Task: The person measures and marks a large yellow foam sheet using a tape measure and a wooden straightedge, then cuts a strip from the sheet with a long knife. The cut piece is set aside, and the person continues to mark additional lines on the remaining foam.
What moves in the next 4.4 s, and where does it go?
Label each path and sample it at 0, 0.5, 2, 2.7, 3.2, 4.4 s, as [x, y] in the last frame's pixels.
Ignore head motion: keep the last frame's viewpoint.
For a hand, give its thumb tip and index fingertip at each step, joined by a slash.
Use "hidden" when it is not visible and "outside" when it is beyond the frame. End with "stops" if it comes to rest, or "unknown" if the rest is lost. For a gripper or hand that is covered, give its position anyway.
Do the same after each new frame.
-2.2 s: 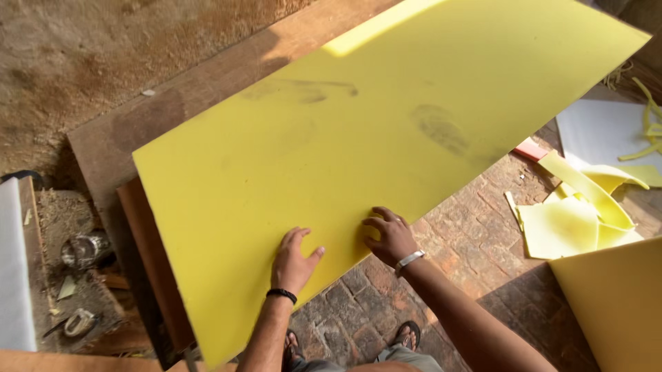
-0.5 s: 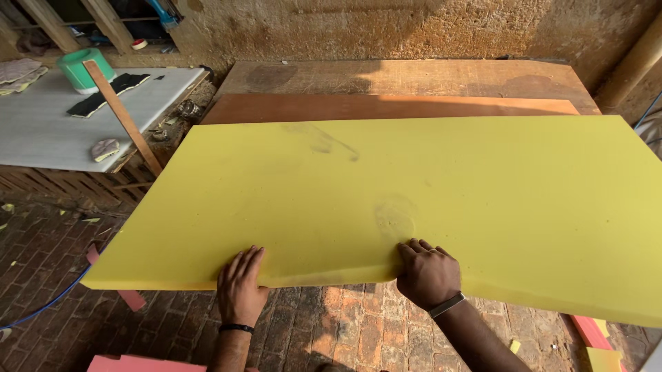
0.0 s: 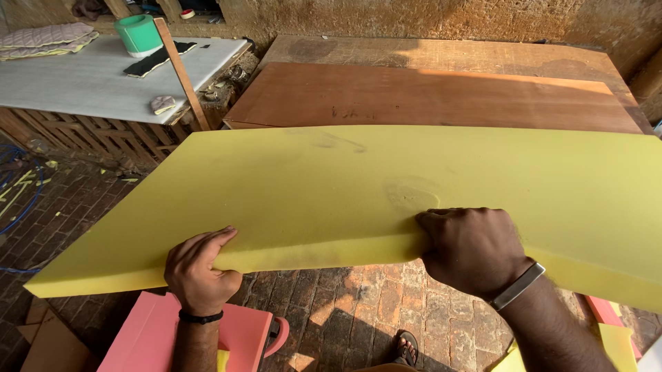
large yellow foam sheet: [393, 186] [335, 242] [382, 78] [434, 91] [410, 115] [400, 105]
left hand: [222, 252]/[231, 232] [148, 278]/[133, 280] [293, 236]/[271, 226] [339, 159]/[331, 159] [308, 104]/[304, 118] [295, 115]/[277, 126]
right hand: [436, 242]/[426, 222] [320, 265]/[320, 252] [526, 48]/[503, 36] [449, 106]/[443, 123] [451, 125]/[445, 134] [429, 148]/[432, 162]

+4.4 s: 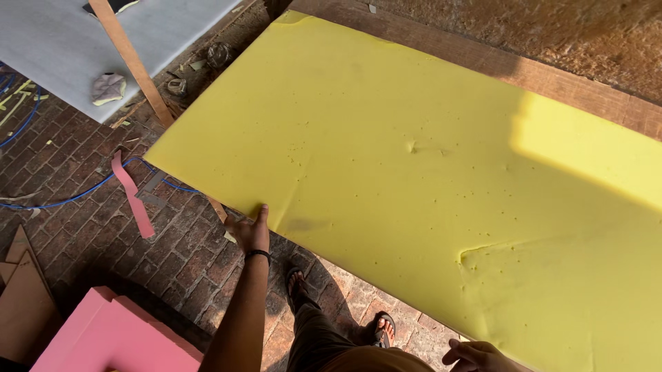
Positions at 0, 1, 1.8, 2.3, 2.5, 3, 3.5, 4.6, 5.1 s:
large yellow foam sheet: [455, 191] [355, 104] [325, 122] stops
tape measure: [176, 87] [176, 87] [200, 78] [219, 92] [226, 98] [208, 88] [218, 108] [182, 158] [185, 168]
blue pen: hidden hidden [220, 78] [220, 78] [224, 79] [214, 71] [232, 88] [199, 131] [184, 133]
left hand: [262, 205]/[235, 210] [215, 117]/[208, 114] [208, 94]/[216, 84] [237, 117]/[247, 109] [240, 121]/[245, 115] [221, 99]/[223, 100] [232, 123]/[235, 121] [211, 164]/[190, 157] [218, 169]/[193, 166]
right hand: [450, 331]/[445, 352] [258, 133]/[264, 125] [246, 132]/[251, 113] [247, 132]/[252, 113] [245, 133]/[251, 114] [244, 130]/[250, 112] [248, 115]/[247, 118] [221, 154]/[217, 154] [214, 165]/[211, 159]

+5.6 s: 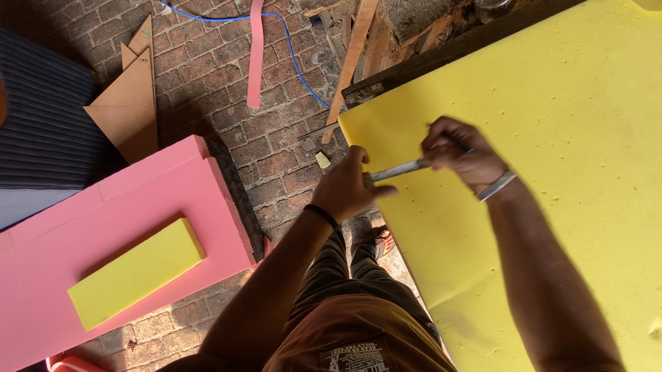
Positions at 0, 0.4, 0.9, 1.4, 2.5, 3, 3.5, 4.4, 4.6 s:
tape measure: [366, 180] [346, 181] [350, 184] [350, 185] [356, 183] [357, 181] stops
blue pen: [455, 142] [463, 114] [410, 176] [413, 171] [404, 185] [405, 184] [407, 178] stops
left hand: [387, 194]/[365, 170] [344, 186]/[346, 184] [353, 187]/[345, 187] [347, 186]/[348, 187] [353, 182]/[348, 182] [354, 181]/[348, 182] [353, 180]/[346, 180] stops
right hand: [427, 161]/[432, 148] [442, 127]/[447, 114] [389, 169]/[382, 173] [391, 164]/[385, 162] [387, 183]/[383, 179] [388, 183]/[384, 180] stops

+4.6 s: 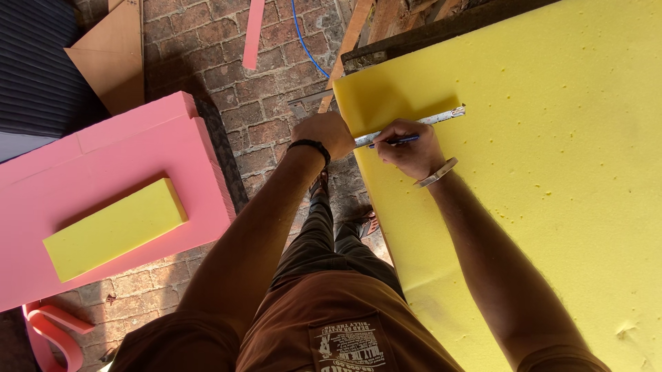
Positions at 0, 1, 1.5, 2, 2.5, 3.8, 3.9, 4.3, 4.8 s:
tape measure: [352, 143] [340, 142] [378, 230] [403, 312] [413, 358] stops
blue pen: [396, 141] [413, 138] [538, 304] [524, 317] outside [459, 365] [461, 366] stops
left hand: [344, 142]/[334, 141] [342, 142]/[339, 145] [377, 236]/[377, 229] [406, 317]/[404, 311] [412, 363]/[409, 356] stops
right hand: [380, 145]/[379, 145] [394, 141]/[393, 140] [511, 294]/[510, 290] [507, 309]/[505, 309] outside/[453, 371] [446, 366]/[441, 364] stops

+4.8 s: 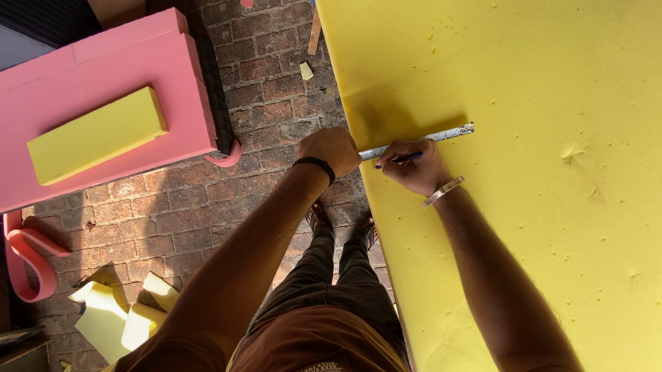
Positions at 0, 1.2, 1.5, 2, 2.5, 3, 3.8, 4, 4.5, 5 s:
large yellow foam sheet: [517, 176] [517, 176] [606, 240] [600, 283] [605, 287] stops
tape measure: [357, 157] [363, 173] [343, 209] [366, 224] [394, 245] [395, 249] [400, 250] [400, 248] [402, 249] [376, 255]
blue pen: [401, 160] [496, 299] [490, 326] [436, 281] [473, 273] [448, 256] [452, 256] [452, 255] [452, 257] [479, 321]
left hand: [355, 158]/[351, 157] [366, 177]/[365, 175] [359, 199]/[358, 201] [369, 230]/[368, 229] [393, 244]/[380, 242] [394, 252]/[389, 247] [393, 252]/[387, 250] [394, 249]/[388, 245] [396, 248]/[388, 245] [380, 260]/[379, 257]
right hand: [387, 161]/[382, 160] [445, 307]/[468, 309] [452, 334]/[467, 334] [415, 301]/[421, 299] [452, 268]/[446, 266] [432, 260]/[429, 254] [432, 259]/[429, 258] [433, 259]/[430, 258] [434, 259]/[433, 258] [459, 317]/[454, 315]

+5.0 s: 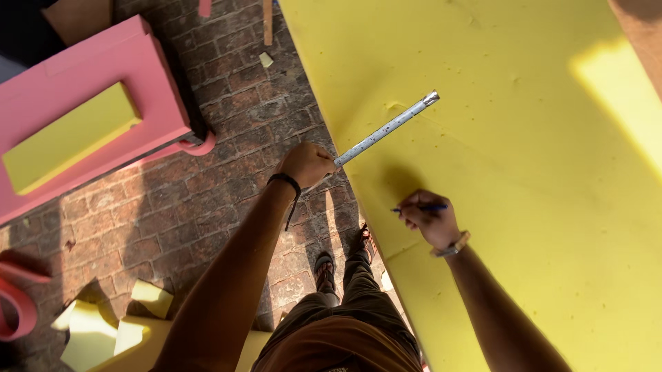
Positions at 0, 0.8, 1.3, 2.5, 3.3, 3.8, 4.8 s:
tape measure: [331, 166] [355, 309] [386, 320] [394, 317] [396, 317] [395, 317] [310, 230]
blue pen: [422, 208] [464, 343] [462, 332] [441, 320] [441, 325] [445, 321] [425, 270]
left hand: [335, 168]/[335, 170] [360, 309]/[362, 305] [388, 319]/[380, 325] [392, 317]/[382, 315] [392, 315]/[383, 306] [392, 318]/[382, 311] [322, 211]/[328, 218]
right hand: [406, 208]/[403, 208] [447, 330]/[447, 328] [447, 336]/[441, 335] [426, 324]/[422, 322] [426, 325]/[424, 327] [431, 324]/[430, 327] [412, 249]/[403, 237]

